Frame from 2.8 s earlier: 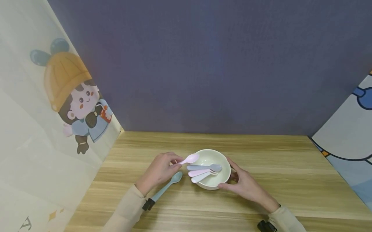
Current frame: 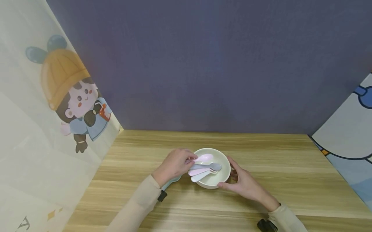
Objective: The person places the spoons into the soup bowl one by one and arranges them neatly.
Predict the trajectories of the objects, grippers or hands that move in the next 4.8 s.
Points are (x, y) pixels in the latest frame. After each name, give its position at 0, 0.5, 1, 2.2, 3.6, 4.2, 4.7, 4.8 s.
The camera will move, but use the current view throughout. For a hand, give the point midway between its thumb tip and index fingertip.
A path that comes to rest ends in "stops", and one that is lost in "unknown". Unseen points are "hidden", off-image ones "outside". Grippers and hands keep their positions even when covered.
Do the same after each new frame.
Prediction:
pink plastic spoon: (195, 160) (197, 161) (200, 161) (204, 163) stops
left hand: (197, 162) (200, 162) (203, 163) (208, 163) (175, 162) (169, 168) (168, 173) (168, 174)

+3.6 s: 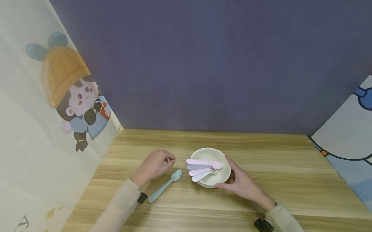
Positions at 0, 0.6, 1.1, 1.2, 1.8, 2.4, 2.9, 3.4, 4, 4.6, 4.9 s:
left hand: (176, 162) (170, 167) (168, 172) (168, 173) (168, 176) (169, 178) (169, 181) (169, 183) stops

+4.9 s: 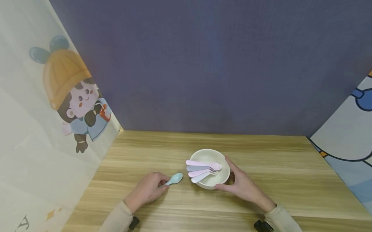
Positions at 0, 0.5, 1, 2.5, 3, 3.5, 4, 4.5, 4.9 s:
light teal plastic spoon: (166, 184) (165, 183) (164, 182) (164, 179) (164, 178) (162, 175) (162, 174) (163, 172) (165, 170)
left hand: (171, 186) (169, 186) (168, 185) (168, 182) (168, 180) (167, 177) (165, 176) (166, 175) (168, 172)

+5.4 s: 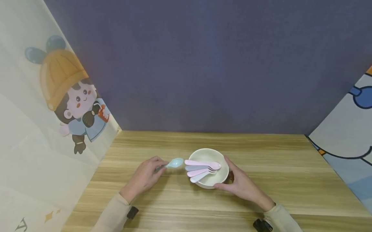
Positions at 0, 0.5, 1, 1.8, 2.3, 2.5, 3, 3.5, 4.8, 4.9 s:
light teal plastic spoon: (164, 166) (166, 163) (168, 161) (175, 157) (177, 155) (178, 155) (180, 155) (183, 154) (194, 154) (195, 154)
left hand: (168, 168) (169, 165) (171, 163) (179, 158) (181, 156) (182, 156) (184, 156) (187, 155) (199, 157) (199, 158)

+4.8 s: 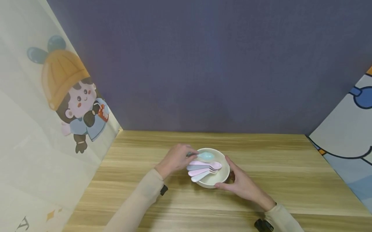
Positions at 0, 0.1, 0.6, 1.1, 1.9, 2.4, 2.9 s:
light teal plastic spoon: (195, 154) (195, 154) (198, 155) (200, 157) (202, 158) stops
left hand: (199, 157) (200, 157) (203, 158) (206, 160) stops

